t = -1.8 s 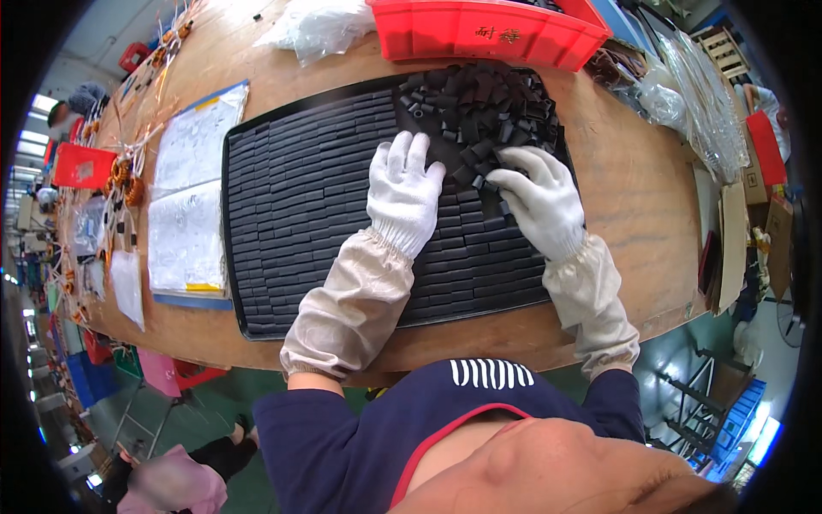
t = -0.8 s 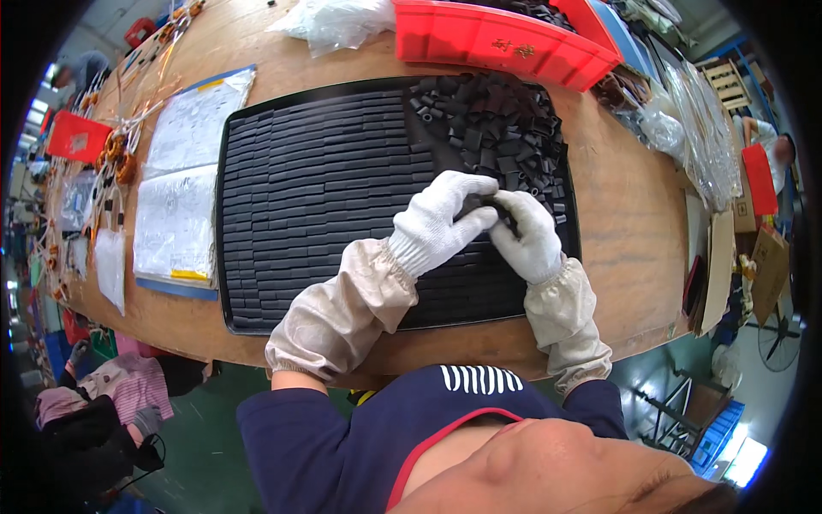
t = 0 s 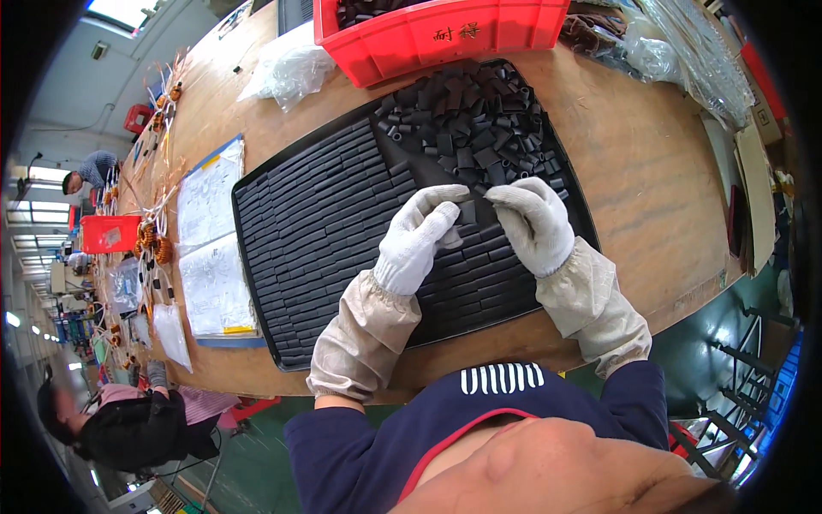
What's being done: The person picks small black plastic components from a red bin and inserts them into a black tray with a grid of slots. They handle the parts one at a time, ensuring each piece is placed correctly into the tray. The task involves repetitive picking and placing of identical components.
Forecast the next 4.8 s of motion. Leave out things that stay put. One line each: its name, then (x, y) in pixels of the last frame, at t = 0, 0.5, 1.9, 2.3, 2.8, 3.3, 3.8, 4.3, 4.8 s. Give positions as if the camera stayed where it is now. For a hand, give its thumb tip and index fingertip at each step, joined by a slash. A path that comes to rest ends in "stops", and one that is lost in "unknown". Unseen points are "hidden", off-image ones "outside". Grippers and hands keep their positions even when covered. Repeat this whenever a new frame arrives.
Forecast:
left hand: (451, 205)/(460, 193) (476, 236)/(480, 214) (421, 192)/(423, 174) (428, 197)/(428, 177) (431, 197)/(431, 172) (454, 212)/(454, 181) (458, 220)/(469, 204) (452, 209)/(464, 196) (466, 223)/(465, 200)
right hand: (499, 208)/(489, 193) (493, 224)/(475, 216) (488, 212)/(487, 203) (523, 174)/(520, 162) (506, 155)/(501, 146) (501, 176)/(500, 163) (503, 174)/(503, 158) (537, 175)/(541, 161) (501, 209)/(500, 196)

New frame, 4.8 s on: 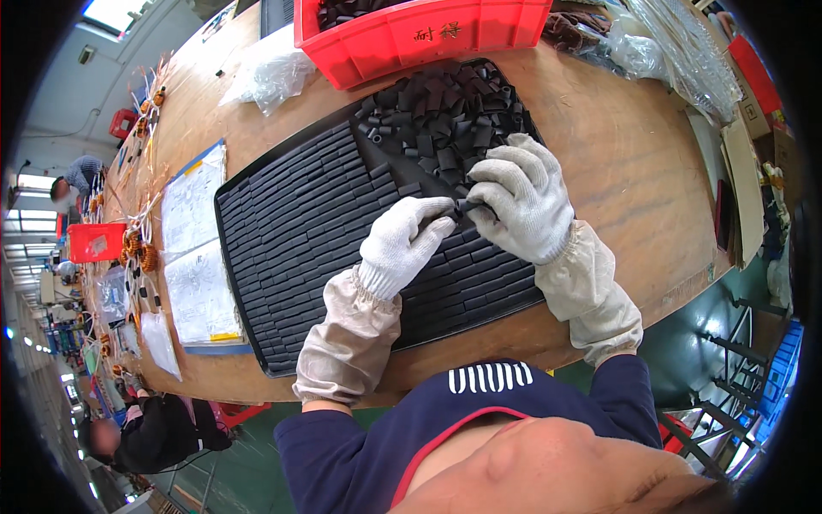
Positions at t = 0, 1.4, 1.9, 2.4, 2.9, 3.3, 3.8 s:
small black sleeve: hidden hidden hidden hidden (460, 214) (440, 198) (441, 199)
left hand: (448, 224)/(446, 201) (430, 211)/(431, 189) (433, 214)/(435, 188) (438, 217)/(440, 198) (454, 229)/(457, 212) (434, 210)/(436, 197) (435, 212)/(438, 198)
right hand: (483, 209)/(482, 197) (494, 201)/(485, 189) (490, 215)/(486, 199) (501, 180)/(497, 167) (474, 219)/(468, 203) (489, 221)/(482, 216) (491, 230)/(486, 223)

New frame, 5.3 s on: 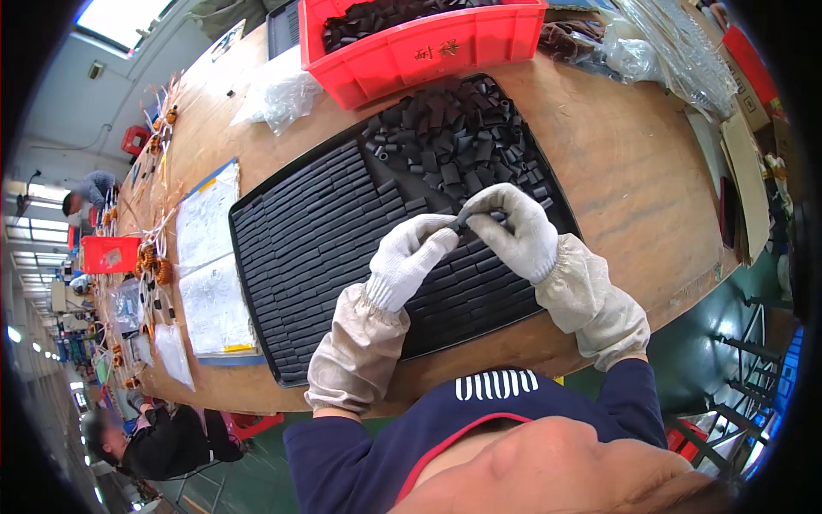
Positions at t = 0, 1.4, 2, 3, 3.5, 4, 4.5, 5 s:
left hand: (450, 235)/(455, 226) (470, 202)/(467, 185) (465, 186)/(475, 186) (383, 215)/(405, 205) (455, 244)/(471, 229) (517, 248)/(526, 229) (516, 257)/(521, 240) (518, 255)/(523, 235)
right hand: (471, 222)/(469, 211) (550, 199)/(550, 186) (544, 195)/(544, 180) (460, 272)/(452, 262) (490, 246)/(477, 232) (533, 248)/(529, 235) (542, 250)/(549, 233) (548, 240)/(555, 229)

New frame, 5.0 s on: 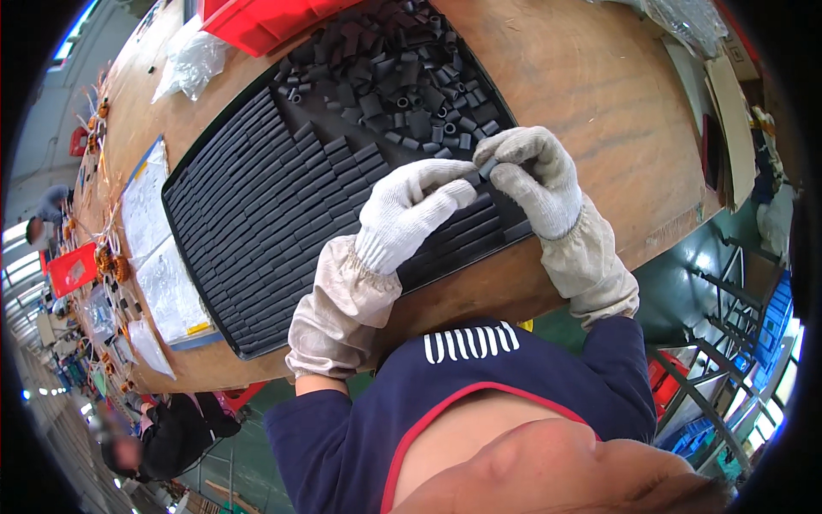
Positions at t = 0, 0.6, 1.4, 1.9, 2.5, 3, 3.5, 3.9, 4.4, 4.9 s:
blue document folder: (154, 247) (154, 247) (154, 247) (172, 249) (152, 233) (154, 187) (135, 183) (126, 105) (143, 100) (143, 100)
large black tray: (340, 173) (340, 173) (333, 174) (322, 176) (321, 180) (328, 176) (329, 181) (332, 180) (321, 181) (305, 182)
left hand: (461, 192)/(467, 167) (485, 204)/(490, 184) (287, 220)/(258, 200) (184, 328)/(185, 322) (123, 312)/(131, 291) (145, 223)/(151, 219) (119, 206)/(118, 199) (111, 140)/(121, 137) (189, 245)/(193, 245) (171, 250)/(171, 250)
right hand: (495, 173)/(503, 159) (528, 151)/(513, 131) (533, 148)/(532, 123) (532, 146)/(531, 116) (527, 147)/(526, 117) (526, 150)/(527, 122) (522, 150)/(525, 125) (527, 153)/(528, 127) (523, 151)/(520, 118) (465, 157)/(464, 126)

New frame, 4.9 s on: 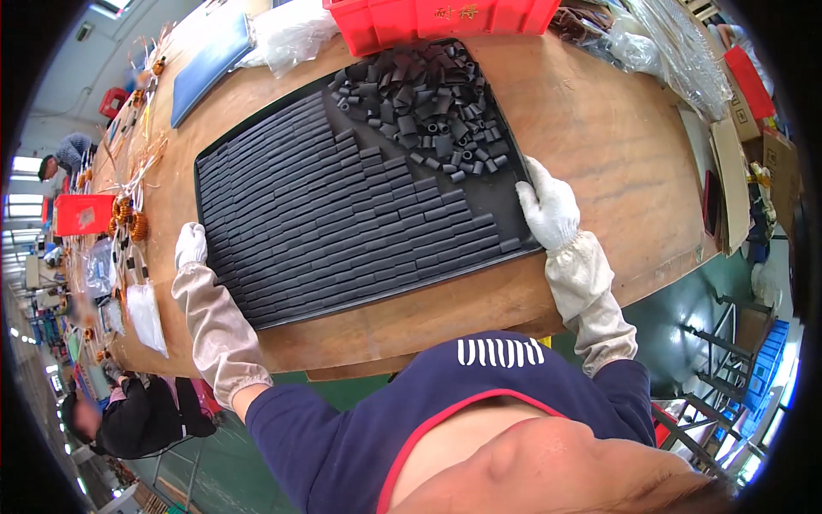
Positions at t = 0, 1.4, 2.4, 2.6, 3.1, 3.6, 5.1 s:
left hand: (198, 224)/(196, 225) (493, 180)/(489, 161) (483, 190)/(484, 171) (481, 188)/(482, 170) (477, 214)/(482, 201) (448, 166)/(454, 148) (478, 177)/(475, 144)
right hand: (521, 184)/(523, 158) (510, 176)/(506, 162) (505, 186)/(506, 166) (502, 188)/(500, 168) (514, 167)/(513, 150) (505, 182)/(497, 154) (510, 170)/(514, 162)

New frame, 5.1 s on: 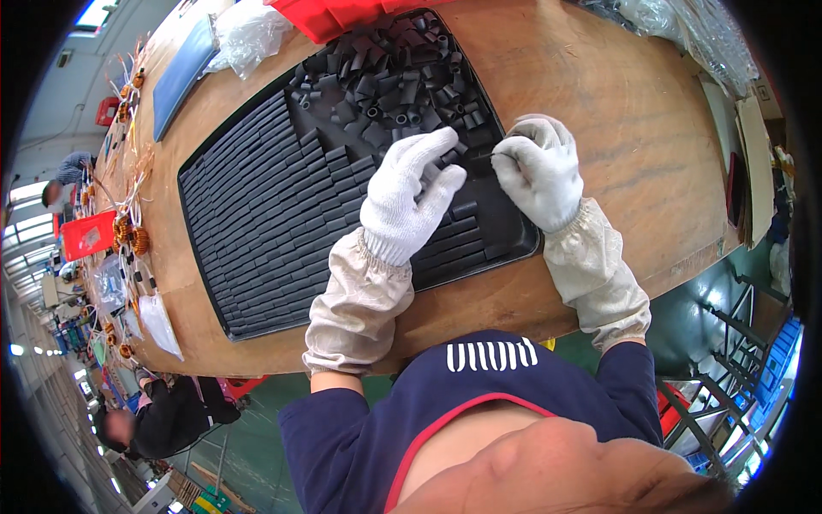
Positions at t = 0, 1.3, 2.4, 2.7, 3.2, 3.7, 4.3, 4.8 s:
left hand: (457, 175)/(450, 137) (457, 186)/(462, 171) (466, 195)/(466, 172) (464, 208)/(466, 186) (447, 200)/(473, 193) (427, 163)/(444, 146) (459, 202)/(480, 200) (474, 196)/(482, 177)
right hand: (499, 161)/(502, 153) (496, 181)/(485, 157) (483, 189)/(481, 168) (502, 162)/(498, 141) (494, 176)/(481, 152) (483, 172)/(485, 158) (504, 149)/(500, 139) (490, 181)/(481, 176)

